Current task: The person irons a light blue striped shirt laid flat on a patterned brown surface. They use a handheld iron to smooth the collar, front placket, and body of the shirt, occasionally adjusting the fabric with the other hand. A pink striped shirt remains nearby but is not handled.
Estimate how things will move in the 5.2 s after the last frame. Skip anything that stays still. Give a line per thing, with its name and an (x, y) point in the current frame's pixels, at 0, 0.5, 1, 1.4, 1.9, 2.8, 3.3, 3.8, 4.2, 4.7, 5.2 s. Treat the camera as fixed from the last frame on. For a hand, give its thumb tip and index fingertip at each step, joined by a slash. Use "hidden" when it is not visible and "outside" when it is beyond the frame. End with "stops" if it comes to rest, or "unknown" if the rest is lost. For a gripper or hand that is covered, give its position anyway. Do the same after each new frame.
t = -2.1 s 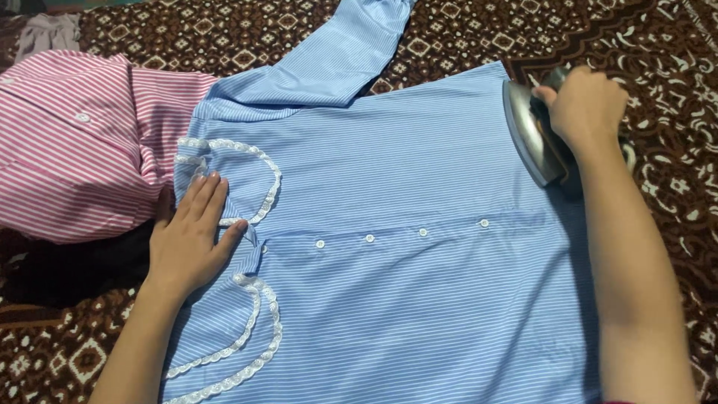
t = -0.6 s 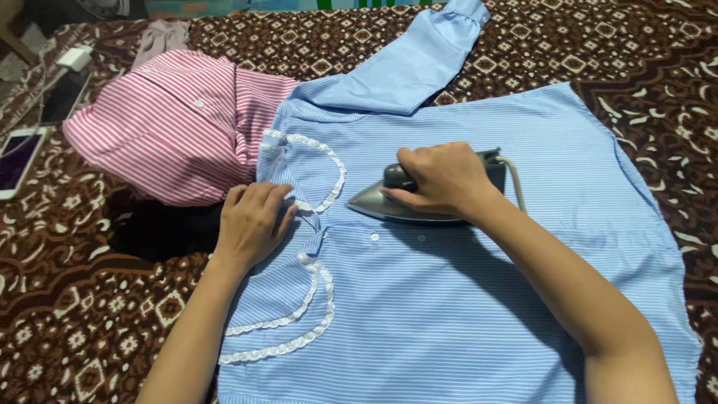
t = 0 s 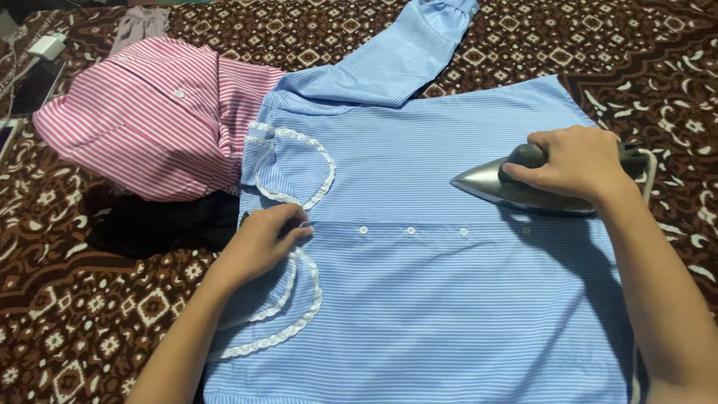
gray and silver clothes iron: (538, 182) (418, 186) (405, 166) (387, 166) (365, 168) (554, 179) (480, 182) (523, 170) (580, 166) (413, 182) (582, 154)
left hand: (310, 232)/(301, 232) (299, 226)/(300, 224) (293, 226)/(280, 210) (296, 226)/(281, 199) (299, 228)/(267, 164) (298, 224)/(260, 168) (298, 227)/(264, 175) (294, 225)/(263, 171) stops
right hand: (505, 167)/(544, 170) (366, 184)/(399, 170) (356, 148)/(386, 135) (350, 158)/(364, 134) (321, 168)/(332, 139) (534, 177)/(546, 167) (446, 191)/(467, 158) (478, 171)/(518, 151) (540, 148)/(569, 145) (367, 186)/(400, 165) (540, 139)/(577, 126)

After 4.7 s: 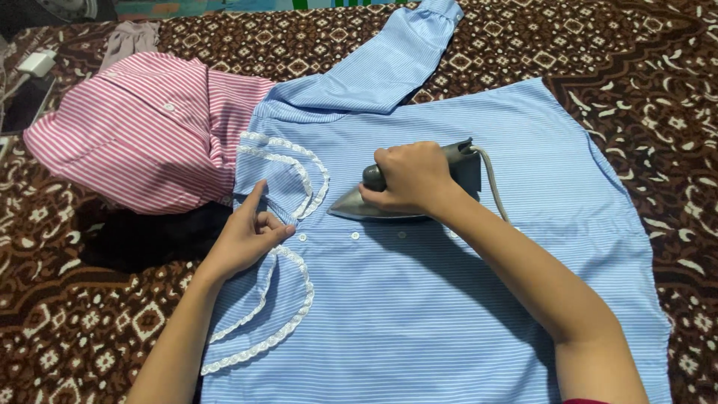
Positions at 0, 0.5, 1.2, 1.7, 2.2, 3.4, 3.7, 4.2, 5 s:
gray and silver clothes iron: (406, 189) (568, 156) (417, 179) (522, 137) (499, 138) (446, 181) (369, 199) (527, 185) (380, 203)
left hand: (290, 232)/(262, 180) (289, 233)/(261, 181) (289, 235)/(265, 182) (289, 235)/(267, 184) (292, 234)/(268, 182) (291, 233)/(273, 190) (291, 233)/(278, 196) (288, 233)/(278, 198) (289, 234)/(278, 202)
right hand: (361, 194)/(392, 172) (528, 143)/(563, 129) (375, 181)/(402, 164) (486, 119)/(523, 109) (458, 106)/(483, 98) (408, 178)/(431, 158) (325, 202)/(342, 176) (493, 177)/(519, 170) (329, 208)/(362, 187)

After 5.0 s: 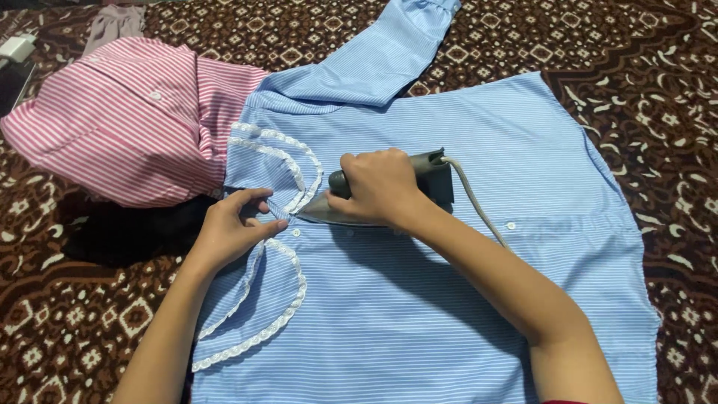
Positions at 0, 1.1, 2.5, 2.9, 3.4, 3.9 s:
gray and silver clothes iron: (376, 195) (389, 185) (340, 182) (341, 176) (399, 163) (500, 149)
right hand: (324, 200)/(357, 179) (360, 195)/(382, 171) (323, 202)/(328, 179) (324, 200)/(331, 175) (380, 184)/(385, 156) (462, 141)/(492, 132)

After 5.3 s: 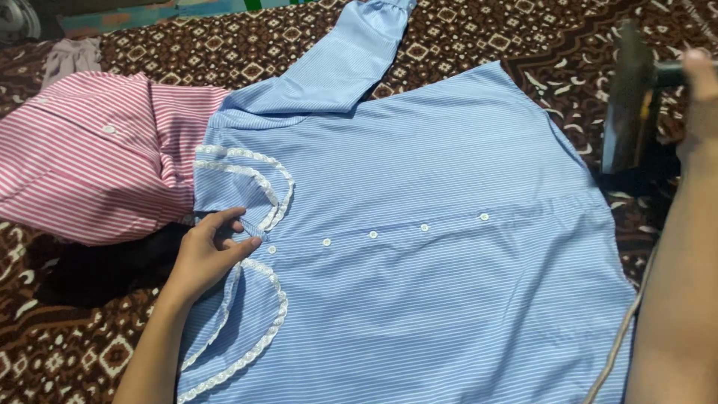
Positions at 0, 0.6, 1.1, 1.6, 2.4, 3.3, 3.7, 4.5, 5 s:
gray and silver clothes iron: (637, 103) (670, 158) stops
light blue striped shirt: (398, 236) (398, 236) (398, 236) (396, 242) (380, 194) (373, 185) (374, 182) (382, 192) (385, 195)
left hand: (256, 242)/(245, 212) (261, 247)/(248, 213) (239, 169)/(198, 138) (236, 158)/(231, 146) (209, 94)/(210, 75) (282, 253)/(276, 219) (232, 335)/(184, 369) (253, 375)/(214, 356) (229, 328)/(167, 301)

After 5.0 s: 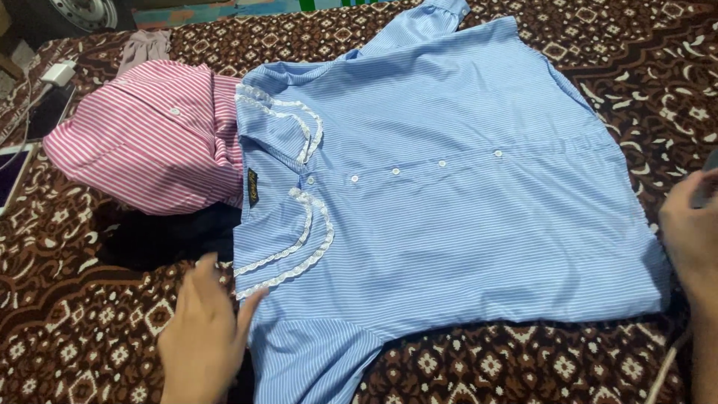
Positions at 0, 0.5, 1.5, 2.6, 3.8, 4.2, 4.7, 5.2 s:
gray and silver clothes iron: (709, 174) (637, 188) (464, 222) (369, 237) (337, 286) (503, 234) (463, 224) (406, 212)
left hand: (264, 293)/(213, 262) (266, 229)/(255, 224) (254, 233)/(242, 231) (261, 231)/(244, 226) (259, 308)/(244, 228) (256, 312)/(242, 235) (301, 280)/(265, 213) (303, 273)/(282, 224)

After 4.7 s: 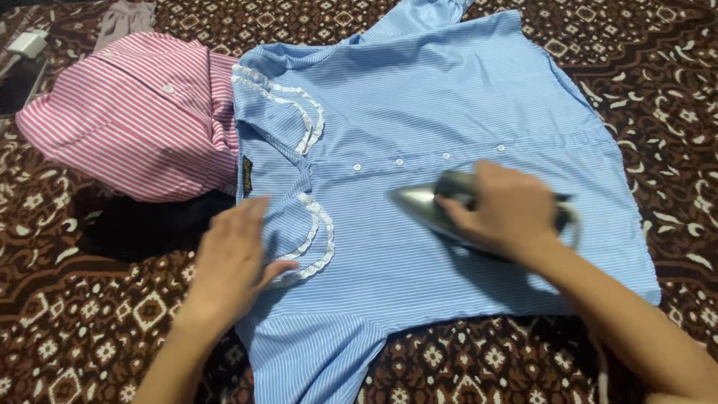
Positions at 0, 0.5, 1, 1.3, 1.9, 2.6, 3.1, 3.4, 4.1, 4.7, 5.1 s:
gray and silver clothes iron: (471, 213) (411, 203) (567, 191) (505, 190) (422, 200) (590, 180) (599, 159) (590, 178) (601, 162) (573, 212) (437, 271)
left hand: (297, 269)/(260, 200) (299, 262)/(276, 212) stops
right hand: (441, 203)/(481, 189) (391, 207)/(413, 176) (547, 171)/(598, 170) (475, 177)/(515, 169) (392, 201)/(419, 175) (582, 140)/(630, 158) (599, 121)/(650, 140) (577, 151)/(618, 171) (588, 131)/(639, 153) (558, 198)/(582, 202) (414, 295)/(447, 258)

